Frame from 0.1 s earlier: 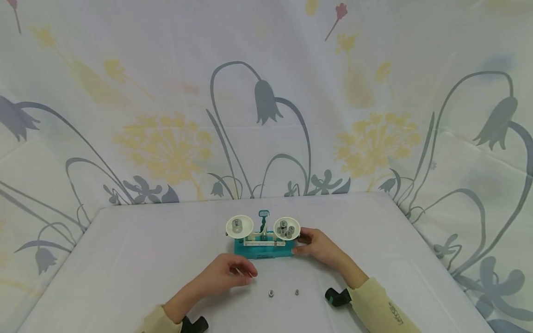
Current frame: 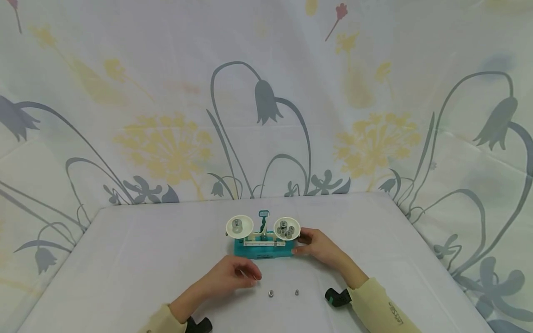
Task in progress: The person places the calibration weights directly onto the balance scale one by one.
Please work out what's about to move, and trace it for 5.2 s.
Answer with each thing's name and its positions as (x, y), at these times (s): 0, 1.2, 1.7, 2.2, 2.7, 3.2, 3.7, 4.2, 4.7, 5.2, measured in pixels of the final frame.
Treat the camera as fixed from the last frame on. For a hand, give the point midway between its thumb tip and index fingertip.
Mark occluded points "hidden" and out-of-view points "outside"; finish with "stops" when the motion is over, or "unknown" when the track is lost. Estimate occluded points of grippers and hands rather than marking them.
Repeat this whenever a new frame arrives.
small silver calibration weight: (271, 293) (271, 294) (272, 292) (267, 278) (255, 258) (243, 239) (236, 232) stops
left hand: (261, 278) (275, 294) (276, 293) (271, 280) (260, 259) (247, 240) (241, 230) stops

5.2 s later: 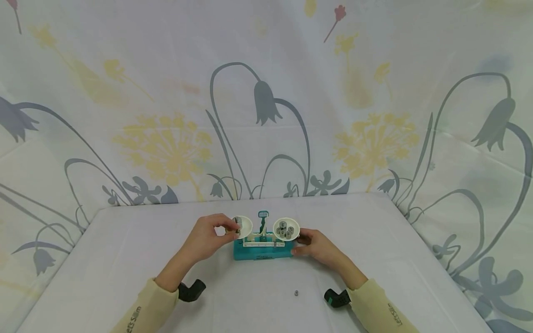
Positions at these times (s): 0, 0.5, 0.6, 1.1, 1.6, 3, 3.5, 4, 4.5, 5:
tiny silver calibration weight: (297, 293) (297, 293) (297, 293) (297, 293) (297, 293) (296, 294) (297, 295) (294, 291) (283, 276) (272, 261)
left hand: (241, 232) (241, 233) (243, 235) (259, 256) (282, 279) (300, 294) (300, 295) (296, 290) (287, 275) (275, 261)

